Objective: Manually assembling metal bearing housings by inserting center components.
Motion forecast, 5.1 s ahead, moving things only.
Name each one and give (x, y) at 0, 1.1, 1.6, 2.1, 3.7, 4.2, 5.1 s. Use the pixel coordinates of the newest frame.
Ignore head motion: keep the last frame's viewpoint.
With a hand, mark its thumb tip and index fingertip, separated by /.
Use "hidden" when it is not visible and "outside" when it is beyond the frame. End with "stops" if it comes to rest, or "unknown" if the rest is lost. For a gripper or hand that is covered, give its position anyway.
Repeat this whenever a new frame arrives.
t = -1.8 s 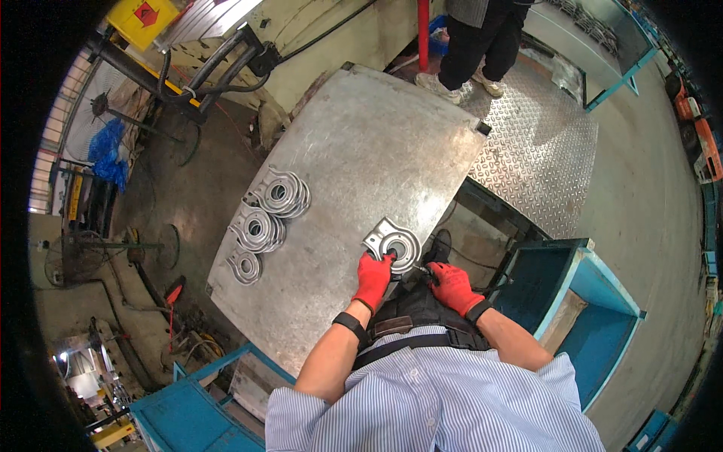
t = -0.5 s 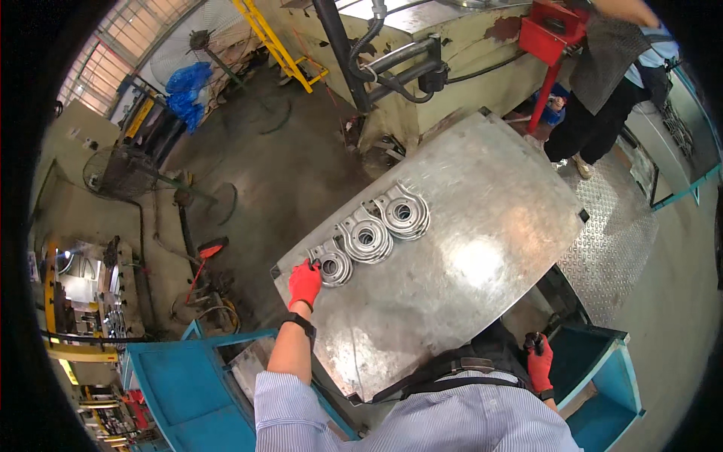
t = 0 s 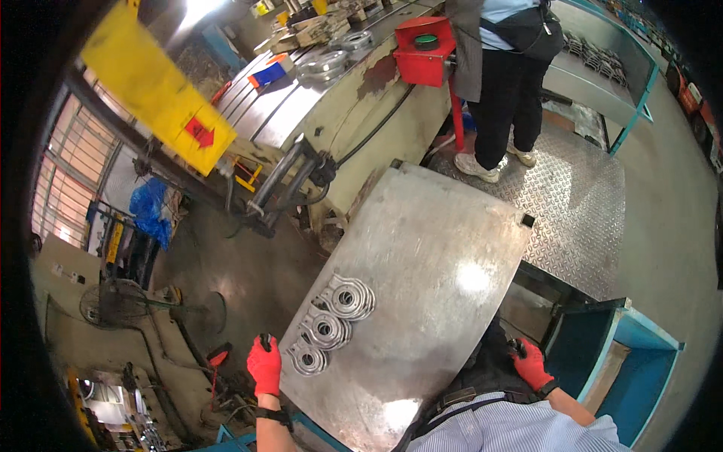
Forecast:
small dark hand tool: (515, 346) (568, 302) (558, 298) (535, 323) (482, 374) (475, 367) (477, 364)
metal bearing housing: hidden (318, 70) (328, 96) (435, 282) (433, 356) (441, 351) (443, 349)
metal bearing housing: hidden (324, 65) (336, 90) (439, 282) (441, 309) stops
left hand: (278, 340)/(262, 336) (334, 94)/(312, 73) (335, 116)/(324, 100) (421, 294)/(425, 289) (433, 369)/(432, 363) (443, 360)/(439, 359) (444, 358)/(440, 357)
right hand: (515, 356)/(520, 342) (568, 310)/(572, 305) (557, 308)/(559, 299) (539, 330)/(539, 321) (490, 380)/(486, 366) (481, 374)/(480, 359) (480, 373)/(479, 358)

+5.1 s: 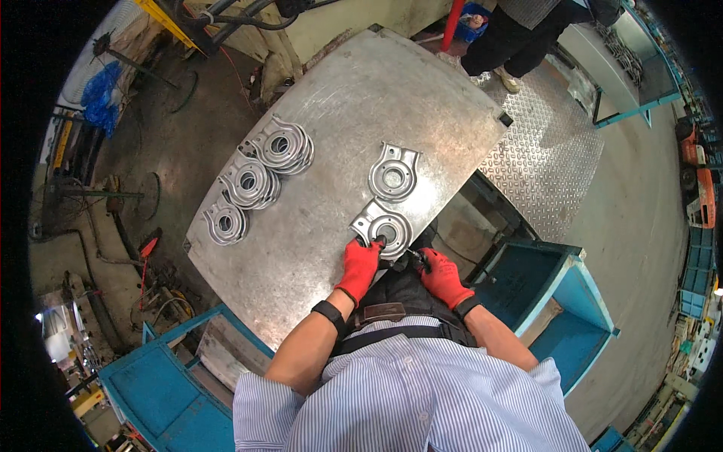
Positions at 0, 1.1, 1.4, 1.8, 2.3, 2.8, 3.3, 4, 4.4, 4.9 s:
small dark hand tool: (420, 259) (429, 254) (418, 260) (418, 261) (450, 258) (460, 260) (460, 259) (456, 263) stops
metal bearing housing: (385, 232) (383, 231) (384, 231) (384, 233) (250, 251) (229, 223) (230, 227) stops
left hand: (385, 242)/(380, 240) (384, 242)/(379, 239) (383, 244)/(376, 241) (384, 243)/(377, 240) (245, 257)/(240, 254) (224, 221)/(222, 226) (224, 231)/(228, 241) (221, 237)/(216, 245) (373, 201)/(352, 181) (394, 196)/(384, 193)
right hand: (423, 270)/(424, 252) (427, 267)/(431, 249) (422, 270)/(424, 253) (423, 271)/(426, 252) (450, 266)/(450, 251) (460, 265)/(464, 251) (461, 262)/(460, 254) (457, 269)/(461, 257) stops

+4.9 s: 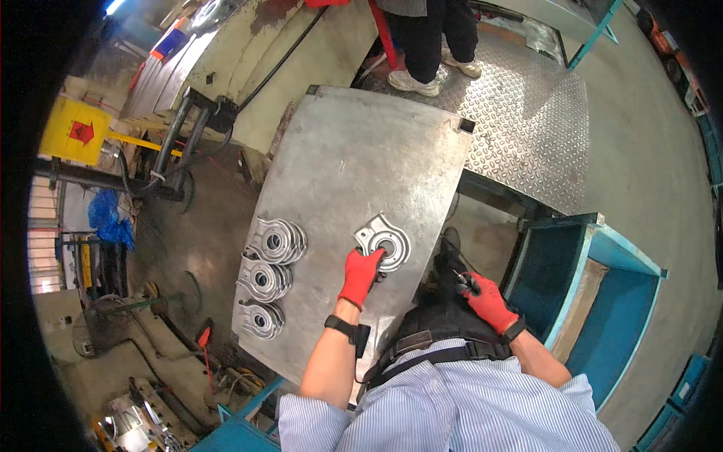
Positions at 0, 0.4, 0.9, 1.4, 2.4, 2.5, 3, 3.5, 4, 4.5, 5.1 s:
small dark hand tool: (465, 281) (442, 284) (437, 283) (437, 282) (435, 284) (435, 284) (449, 271) (471, 272) (477, 272) (471, 271) (514, 235)
metal bearing housing: (384, 244) (396, 264) (396, 264) (397, 263) (394, 266) (393, 267) (388, 273) (282, 339) (263, 320) stops
left hand: (389, 249)/(381, 247) (401, 270)/(402, 270) (400, 273)/(396, 272) (399, 273)/(396, 275) (399, 275)/(394, 275) (399, 273)/(396, 272) (389, 284)/(381, 280) (283, 347)/(280, 346) (262, 328)/(262, 332) (256, 333)/(251, 341) (197, 74)/(192, 77)
right hand: (469, 292)/(469, 277) (449, 294)/(447, 276) (442, 293)/(442, 277) (441, 291)/(441, 275) (440, 293)/(440, 277) (440, 292)/(441, 276) (450, 276)/(451, 260) (470, 277)/(469, 262) (478, 273)/(477, 266) (476, 280)/(477, 268) (512, 244)/(513, 235)

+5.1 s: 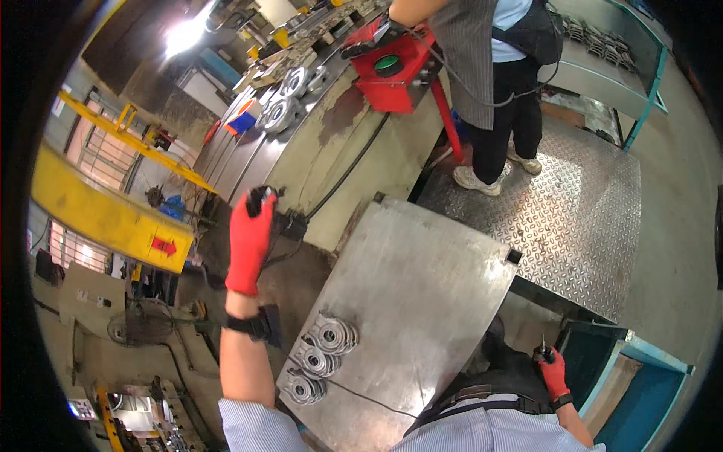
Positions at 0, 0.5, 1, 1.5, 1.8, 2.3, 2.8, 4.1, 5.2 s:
small dark hand tool: (546, 351) (570, 351) (562, 343) (542, 343) (526, 360) (500, 384) (479, 385) (458, 395) (457, 398)
metal bearing housing: hidden hidden hidden hidden (395, 327) (425, 355) (428, 351) (420, 390) (418, 388)
metal bearing housing: hidden hidden hidden hidden (397, 332) (427, 356) (433, 353) stops
left hand: (275, 197)/(270, 193) (318, 115)/(313, 108) (338, 124)/(322, 112) (311, 249)/(291, 240) (389, 308)/(381, 300) (427, 371)/(428, 377) (426, 352)/(419, 353) (426, 390)/(426, 387) (424, 390)/(424, 387)
right hand: (542, 360)/(546, 351) (564, 358)/(567, 356) (558, 350)/(560, 348) (539, 352)/(544, 343) (524, 371)/(530, 356) (496, 395)/(504, 380) (482, 397)/(484, 381) (466, 403)/(465, 390) (465, 406)/(464, 391)

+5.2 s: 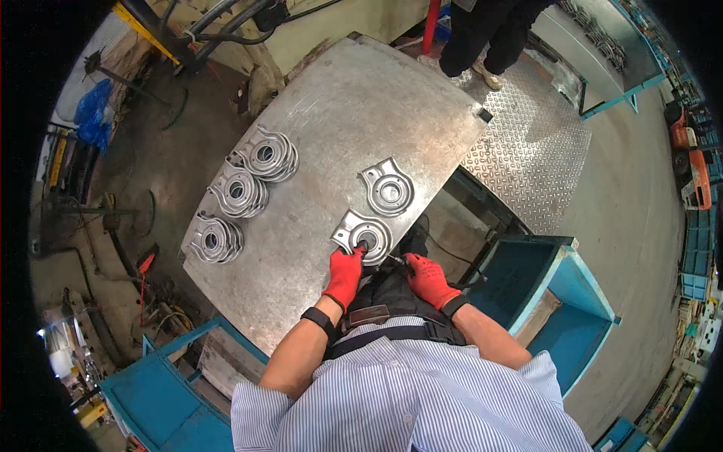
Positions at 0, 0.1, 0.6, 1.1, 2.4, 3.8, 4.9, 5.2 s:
small dark hand tool: (402, 263) (404, 263) (407, 261) (425, 254) (434, 254) (421, 245) stops
metal bearing housing: (365, 237) (367, 237) (365, 241) (229, 263) (217, 225) stops
metal bearing housing: (387, 190) (387, 190) (387, 190) (387, 190) (387, 190) (388, 212) stops
left hand: (367, 247)/(365, 245) (367, 247)/(366, 246) (372, 245)/(370, 244) (232, 265)/(231, 274) (203, 246)/(203, 254) (389, 218)/(381, 219) (390, 219)/(377, 216) (391, 219)/(375, 215)
right hand: (412, 275)/(411, 256) (412, 274)/(412, 256) (414, 269)/(414, 252) (430, 264)/(430, 248) (432, 263)/(436, 246) (425, 256)/(429, 239) stops

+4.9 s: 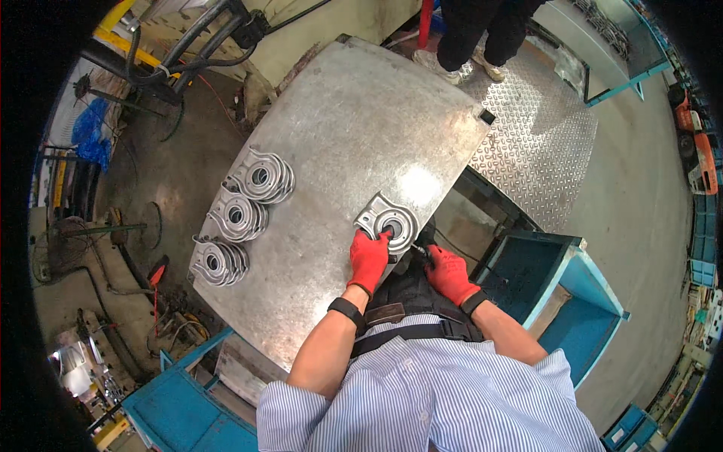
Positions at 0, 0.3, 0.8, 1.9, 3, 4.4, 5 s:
small dark hand tool: (426, 254) (424, 254) (432, 244) (455, 243) (465, 222) hidden (534, 227)
metal bearing housing: (389, 226) (388, 225) (388, 225) (230, 227) (231, 215) stops
left hand: (391, 232)/(377, 229) (392, 232)/(376, 228) (388, 232)/(385, 230) (222, 240)/(219, 244) (217, 212)/(203, 220) outside outside
right hand: (429, 267)/(433, 249) (430, 267)/(432, 248) (433, 259)/(438, 240) (458, 250)/(457, 237) (468, 235)/(473, 223) unknown

